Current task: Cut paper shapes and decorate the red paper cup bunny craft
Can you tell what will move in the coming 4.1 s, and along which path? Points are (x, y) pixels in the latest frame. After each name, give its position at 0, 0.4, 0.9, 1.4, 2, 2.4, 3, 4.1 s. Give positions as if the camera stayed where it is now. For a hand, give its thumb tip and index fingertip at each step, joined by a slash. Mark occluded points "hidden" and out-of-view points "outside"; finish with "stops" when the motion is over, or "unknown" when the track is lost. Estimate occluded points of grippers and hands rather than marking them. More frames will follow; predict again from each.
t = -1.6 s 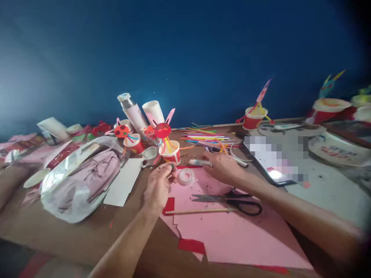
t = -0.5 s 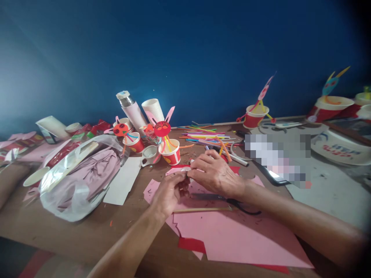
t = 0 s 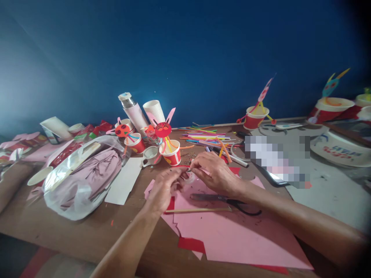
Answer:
red paper cup bunny with pink ears: (170, 147) (170, 147) (169, 145) (172, 146) (174, 149) (175, 149) (175, 149) (178, 150)
small green paper cutout: hidden (193, 161) (183, 142) (167, 131) (167, 131) hidden hidden hidden
left hand: (181, 171)/(187, 172) (153, 137)/(152, 134) (160, 133)/(159, 138) (160, 130)/(161, 136) (162, 130)/(164, 136) unknown
right hand: (194, 167)/(194, 172) (196, 160)/(197, 165) (186, 143)/(190, 149) (172, 131)/(171, 137) (171, 129)/(170, 134) (173, 130)/(170, 134) stops

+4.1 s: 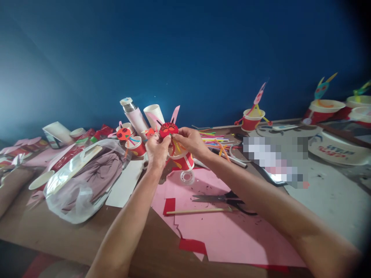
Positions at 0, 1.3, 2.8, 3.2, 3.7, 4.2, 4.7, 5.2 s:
red paper cup bunny with pink ears: (178, 151) (180, 155) (184, 157) stops
left hand: (170, 135)/(170, 135) (174, 137)/(173, 137) (181, 140)/(181, 138) (181, 140)/(180, 138) (181, 140)/(181, 138) (182, 140)/(180, 138) (183, 140)/(182, 139) (179, 138)/(179, 136)
right hand: (173, 134)/(173, 137) (177, 136)/(175, 139) (182, 135)/(182, 139) (184, 131)/(184, 141) (183, 135)/(183, 139) (183, 135)/(185, 140) (182, 136)/(182, 140) (181, 138)/(179, 138)

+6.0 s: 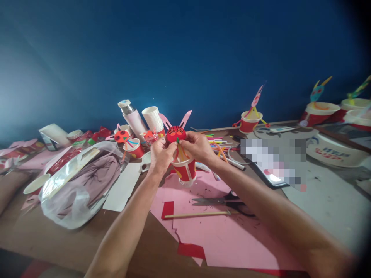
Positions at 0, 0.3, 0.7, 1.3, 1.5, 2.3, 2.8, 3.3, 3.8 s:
red paper cup bunny with pink ears: (183, 159) (183, 159) (183, 158) (183, 158) (182, 157) (167, 147) (168, 150) (168, 148) (174, 151)
small green paper cutout: (178, 141) (178, 141) (179, 139) (180, 138) (179, 138) (162, 132) (163, 133) (162, 132) (169, 135)
left hand: (177, 143)/(177, 140) (178, 141)/(178, 140) (178, 142)/(177, 141) (179, 145)/(179, 148) (179, 144)/(178, 148) (165, 139)/(163, 143) (167, 140)/(163, 144) (165, 138)/(164, 141) (172, 140)/(170, 144)
right hand: (181, 141)/(178, 141) (181, 141)/(179, 140) (183, 140)/(179, 138) (183, 140)/(181, 138) (183, 140)/(180, 137) (160, 181)/(154, 186) (145, 223)/(149, 221) (181, 151)/(180, 140) (171, 160)/(177, 139)

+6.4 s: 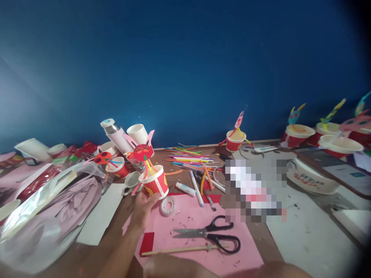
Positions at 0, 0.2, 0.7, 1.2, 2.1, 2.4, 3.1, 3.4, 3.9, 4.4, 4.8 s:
red paper cup bunny with pink ears: (152, 175) (152, 175) (150, 175) (147, 176) (162, 178) (161, 181) (162, 181) (162, 177) (160, 175) (152, 173) (151, 174)
small green paper cutout: (146, 158) (145, 159) (142, 159) (140, 160) (160, 161) (157, 166) (157, 167) (158, 163) (156, 159) (145, 157) (145, 156)

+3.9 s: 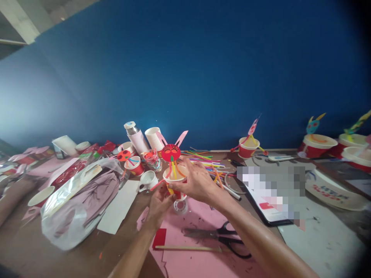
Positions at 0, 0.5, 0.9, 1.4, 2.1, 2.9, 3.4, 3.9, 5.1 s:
red paper cup bunny with pink ears: (175, 174) (167, 171) (166, 172) (165, 172) (165, 171) (168, 173) (170, 172) (175, 167) (169, 179)
small green paper cutout: (172, 158) (161, 156) (162, 155) (162, 155) (161, 156) (165, 159) (168, 159) (173, 157) (162, 168)
left hand: (178, 193)/(177, 183) (168, 190)/(166, 180) (168, 190)/(167, 180) (166, 189)/(166, 179) (169, 187)/(168, 181) (174, 187)/(173, 181) (171, 189)/(169, 178) (152, 184)/(153, 182) unknown
right hand: (170, 184)/(179, 157) (185, 178)/(184, 180) (181, 177)/(179, 177) (181, 177)/(180, 179) (180, 175)/(179, 171) (179, 175)/(176, 172) (180, 174)/(180, 178) (186, 171)/(184, 174) (179, 180)/(180, 183)

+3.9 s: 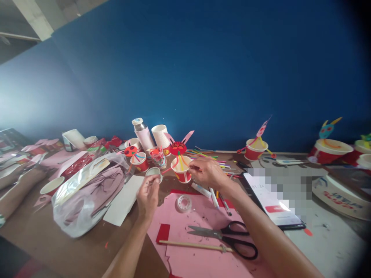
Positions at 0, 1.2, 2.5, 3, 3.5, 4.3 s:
red paper cup bunny with pink ears: (181, 164) (175, 175) (179, 165) (180, 163) (183, 160) (183, 163)
small green paper cutout: (179, 154) (169, 165) (179, 157) (176, 156) (183, 151) (182, 153)
right hand: (192, 169)/(190, 172) (185, 177)/(186, 180) (189, 170)/(187, 172) (190, 168)/(186, 165) stops

